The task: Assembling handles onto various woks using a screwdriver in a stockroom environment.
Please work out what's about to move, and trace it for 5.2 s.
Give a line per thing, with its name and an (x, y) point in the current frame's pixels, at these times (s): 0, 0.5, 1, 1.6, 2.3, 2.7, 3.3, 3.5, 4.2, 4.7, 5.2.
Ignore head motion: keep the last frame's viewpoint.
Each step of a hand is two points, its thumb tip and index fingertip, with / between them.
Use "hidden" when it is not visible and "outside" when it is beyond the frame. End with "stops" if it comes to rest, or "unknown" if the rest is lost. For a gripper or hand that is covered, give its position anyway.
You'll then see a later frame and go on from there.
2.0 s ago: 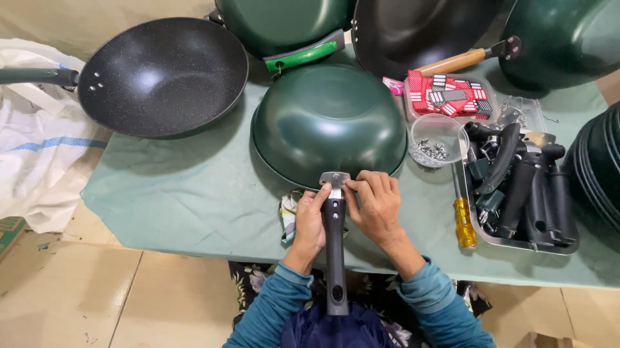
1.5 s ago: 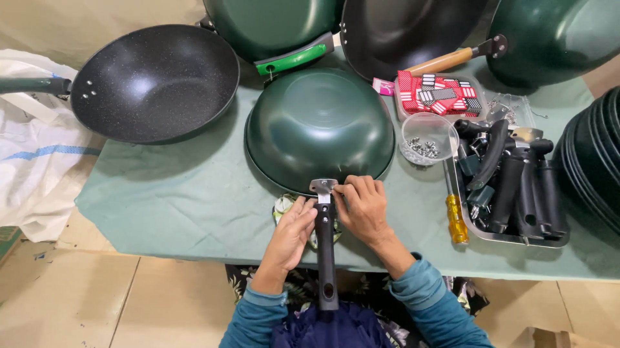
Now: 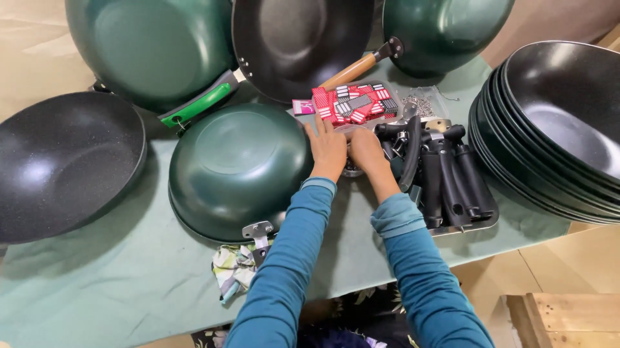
small metal fastener: hidden hidden hidden hidden hidden (310, 234) (294, 245) (295, 246) hidden hidden hidden
left hand: (336, 144)/(335, 144) (336, 145)/(333, 143) (336, 145)/(333, 141) (342, 152)/(336, 149) (323, 237)/(314, 232) (242, 246)/(251, 244) (244, 249)/(245, 246) (252, 245)/(244, 242) (258, 231)/(239, 227) stops
right hand: (343, 147)/(341, 145) (346, 149)/(348, 152) (346, 150)/(349, 151) (346, 146)/(345, 143) (323, 224)/(320, 223) (310, 234)/(312, 236) (293, 247)/(295, 242) (295, 251)/(296, 242) (280, 238)/(281, 232) (261, 240)/(262, 228) (272, 224)/(269, 213)

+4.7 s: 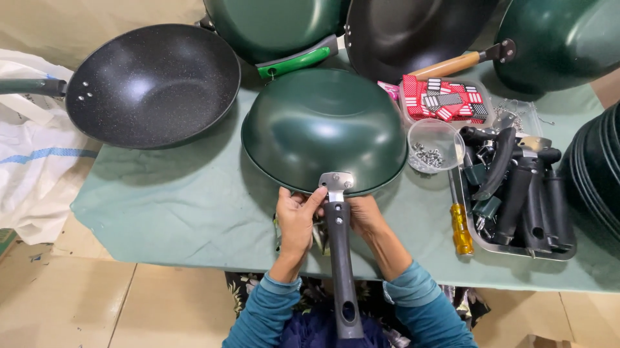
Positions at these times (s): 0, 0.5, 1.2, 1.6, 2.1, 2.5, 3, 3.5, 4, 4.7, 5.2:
right hand: (323, 199)/(324, 189) (331, 189)/(327, 178) (354, 192)/(351, 183) (366, 196)/(363, 188) (369, 196)/(369, 189) (361, 234)/(362, 226) (369, 254)/(371, 247) (373, 251)/(376, 246) (332, 189)/(338, 187) (350, 203)/(363, 204) (409, 208)/(392, 209)

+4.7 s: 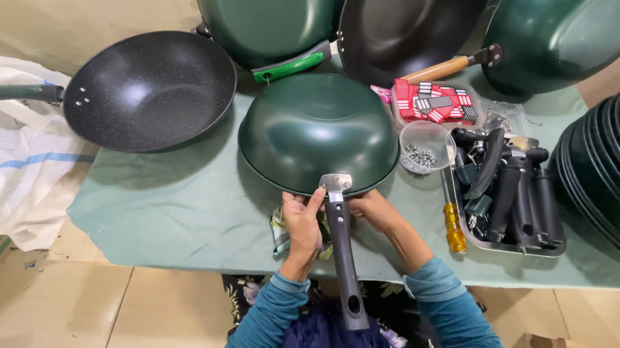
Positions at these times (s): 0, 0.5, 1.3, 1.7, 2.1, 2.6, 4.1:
right hand: (344, 205)/(357, 205) (402, 209)/(386, 210) (329, 187)/(323, 190) (331, 188)/(326, 189) (326, 184)/(328, 185) stops

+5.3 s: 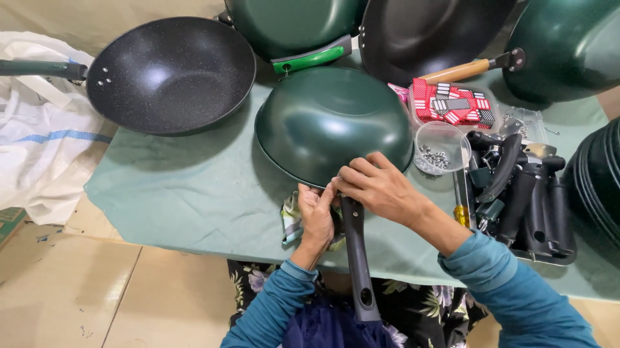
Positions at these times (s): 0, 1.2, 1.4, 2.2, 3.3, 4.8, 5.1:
green wok with long dark handle: (334, 128) (334, 127) (334, 127) (335, 126) (333, 127) (338, 143) (340, 154)
patterned green and white rag: (292, 218) (292, 218) (292, 218) (292, 218) (292, 218) (292, 218) (317, 232)
left hand: (333, 180)/(321, 177) (336, 181)/(321, 178) (336, 181)/(321, 175) (334, 179)/(320, 175) (332, 182)/(319, 178) (294, 194)/(249, 166) (283, 192)/(273, 161)
right hand: (340, 180)/(346, 185) (357, 178)/(363, 190) (356, 176)/(351, 184) (348, 174)/(343, 178) (338, 176)/(348, 186) (363, 198)/(352, 200) (314, 216)/(316, 208)

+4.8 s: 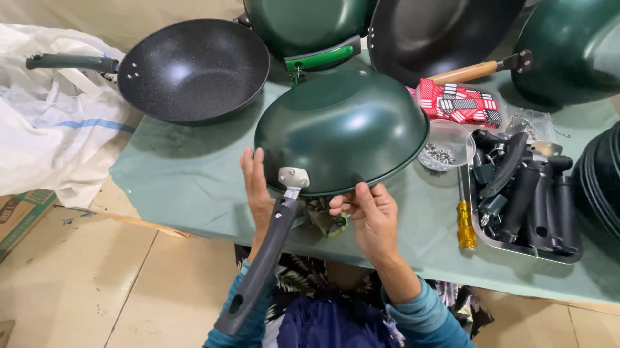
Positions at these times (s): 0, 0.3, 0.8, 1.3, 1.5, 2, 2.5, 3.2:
green wok with long dark handle: (341, 132) (343, 143) (357, 149) (371, 149) (364, 128) (360, 130) (354, 155) (349, 173)
patterned green and white rag: (325, 215) (318, 216) (353, 213) (415, 208) (425, 204) stops
left hand: (298, 181)/(257, 151) (288, 178)/(279, 146) (284, 173)/(280, 140) (267, 156)/(274, 119) (258, 141)/(264, 116) (260, 131)/(252, 169) (264, 145)/(260, 167) (267, 158)/(267, 163)
right hand: (363, 186)/(353, 188) (316, 201)/(318, 194) (381, 204)/(383, 200) (444, 178)/(449, 171) (450, 156)/(439, 165) (475, 146)/(469, 155) (461, 147)/(461, 151) (436, 141)/(437, 146)

